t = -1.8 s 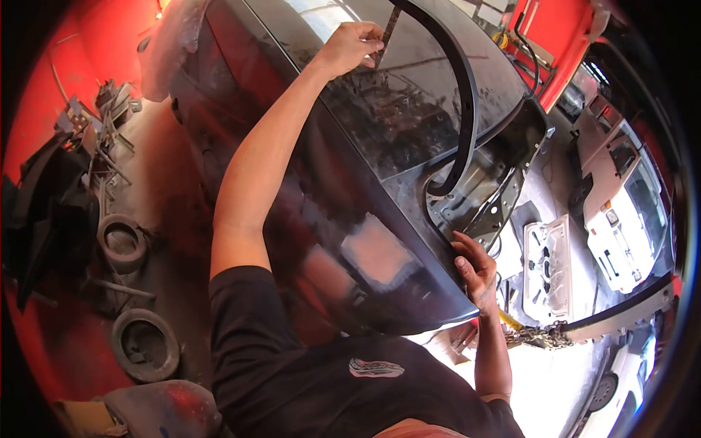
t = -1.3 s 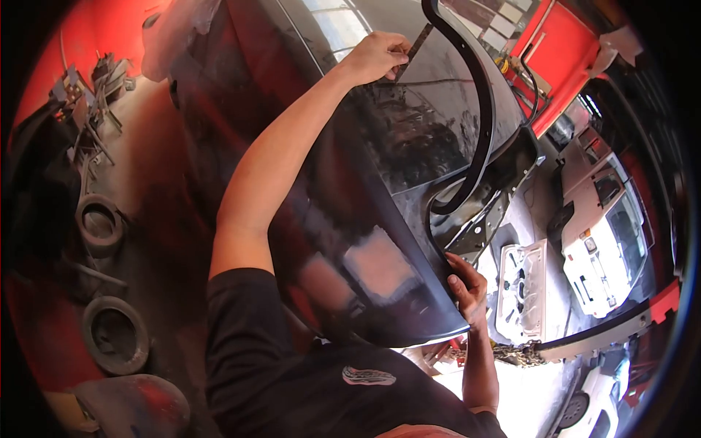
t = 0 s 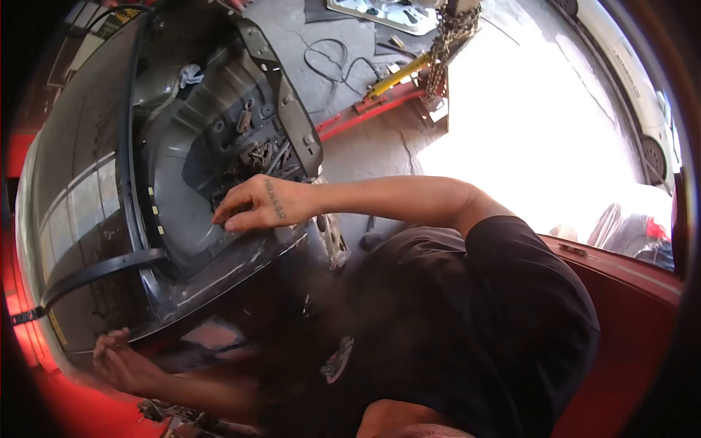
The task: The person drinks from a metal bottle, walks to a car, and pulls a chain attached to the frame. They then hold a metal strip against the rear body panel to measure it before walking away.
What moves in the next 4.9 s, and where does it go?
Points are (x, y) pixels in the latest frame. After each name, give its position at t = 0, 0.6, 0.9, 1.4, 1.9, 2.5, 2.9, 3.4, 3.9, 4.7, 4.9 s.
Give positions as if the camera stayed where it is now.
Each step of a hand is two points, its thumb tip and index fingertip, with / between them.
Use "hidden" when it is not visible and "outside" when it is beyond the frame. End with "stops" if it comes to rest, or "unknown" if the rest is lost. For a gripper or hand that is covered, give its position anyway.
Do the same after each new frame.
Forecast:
thin metal ruler strip: hidden (398, 134) (384, 74) (330, 23) (279, 17) outside outside outside (159, 2) (117, 13) (99, 28)
left hand: (107, 354)/(101, 340) (381, 120)/(383, 117) (387, 78)/(388, 78) (332, 24)/(334, 23) (281, 18)/(281, 19) outside outside outside (162, 0)/(160, 2) (118, 12)/(116, 14) (104, 27)/(102, 29)
right hand: (233, 229)/(223, 221) (491, 164)/(487, 163) (452, 130)/(446, 129) (353, 13)/(346, 21) outside outside outside (189, 1)/(189, 6) (155, 21)/(155, 25) (99, 34)/(98, 33) (95, 38)/(93, 39)

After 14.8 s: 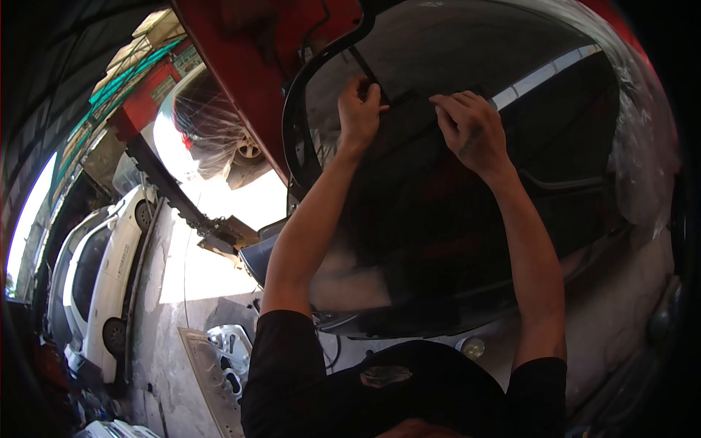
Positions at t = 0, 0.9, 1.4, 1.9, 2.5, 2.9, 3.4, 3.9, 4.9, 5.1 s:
thin metal ruler strip: (369, 74) (371, 75) (379, 74) (413, 261) (383, 401) (384, 373) stops
left hand: (376, 84)/(378, 82) (378, 83)/(380, 81) (385, 87)/(383, 86) (424, 275)/(424, 270) (381, 402)/(382, 404) (388, 379)/(387, 380) (384, 386)/(383, 385) (387, 388)/(386, 385) stops

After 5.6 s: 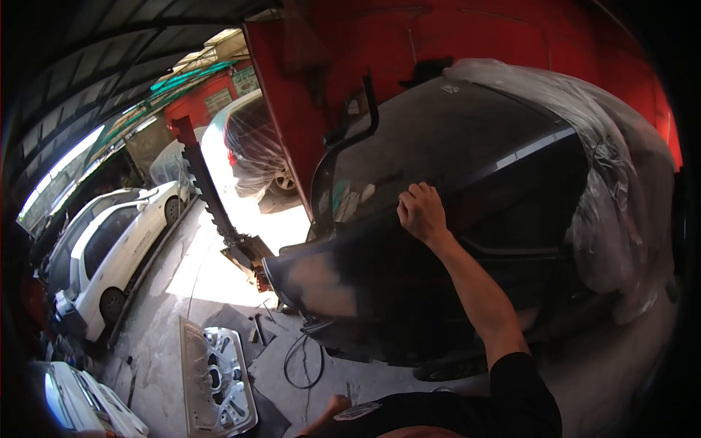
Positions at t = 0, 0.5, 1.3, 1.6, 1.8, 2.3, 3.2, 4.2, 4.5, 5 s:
thin metal ruler strip: (348, 393) (348, 389) (355, 390) (355, 392) (356, 392) (357, 391) (354, 399) (341, 377) (322, 261) (369, 163)
left hand: (351, 402)/(350, 402) (350, 399)/(349, 398) (354, 402)/(351, 402) (358, 404)/(355, 404) (358, 403)/(355, 402) (358, 403)/(354, 403) (355, 405)/(355, 404) (343, 381)/(344, 380) (331, 270)/(333, 266) (373, 168)/(374, 168)

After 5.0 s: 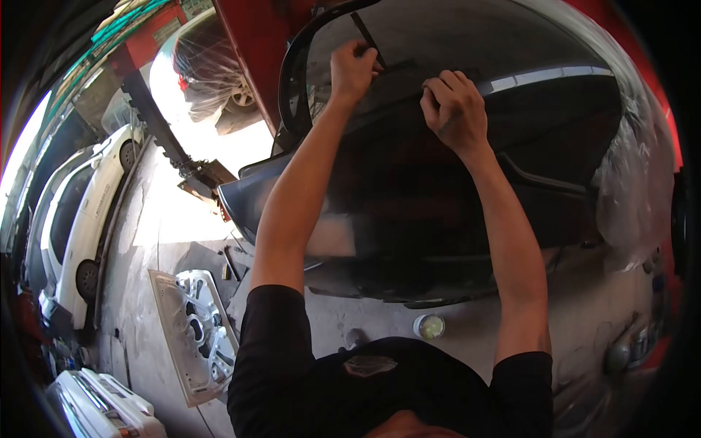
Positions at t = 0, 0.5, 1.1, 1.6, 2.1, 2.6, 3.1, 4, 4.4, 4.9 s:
thin metal ruler strip: (369, 42) (376, 37) (377, 36) (377, 38) (374, 42) (343, 77) (321, 302) (247, 366) (232, 354) (216, 360)
left hand: (376, 49)/(375, 49) (379, 47)/(379, 48) (383, 48)/(382, 47) (384, 48)/(383, 48) (379, 55)/(378, 54) (348, 85)/(347, 82) (324, 307)/(325, 306) (244, 361)/(247, 362) (227, 350)/(230, 350) (214, 358)/(215, 358)
right hand: (430, 90)/(432, 90) (431, 90)/(433, 90) (432, 92)/(436, 92) (432, 92)/(435, 93) (431, 92)/(434, 91) (435, 92)/(436, 91) (430, 90)/(434, 90) (409, 84)/(401, 74) (215, 286)/(215, 284) (211, 275)/(212, 278)

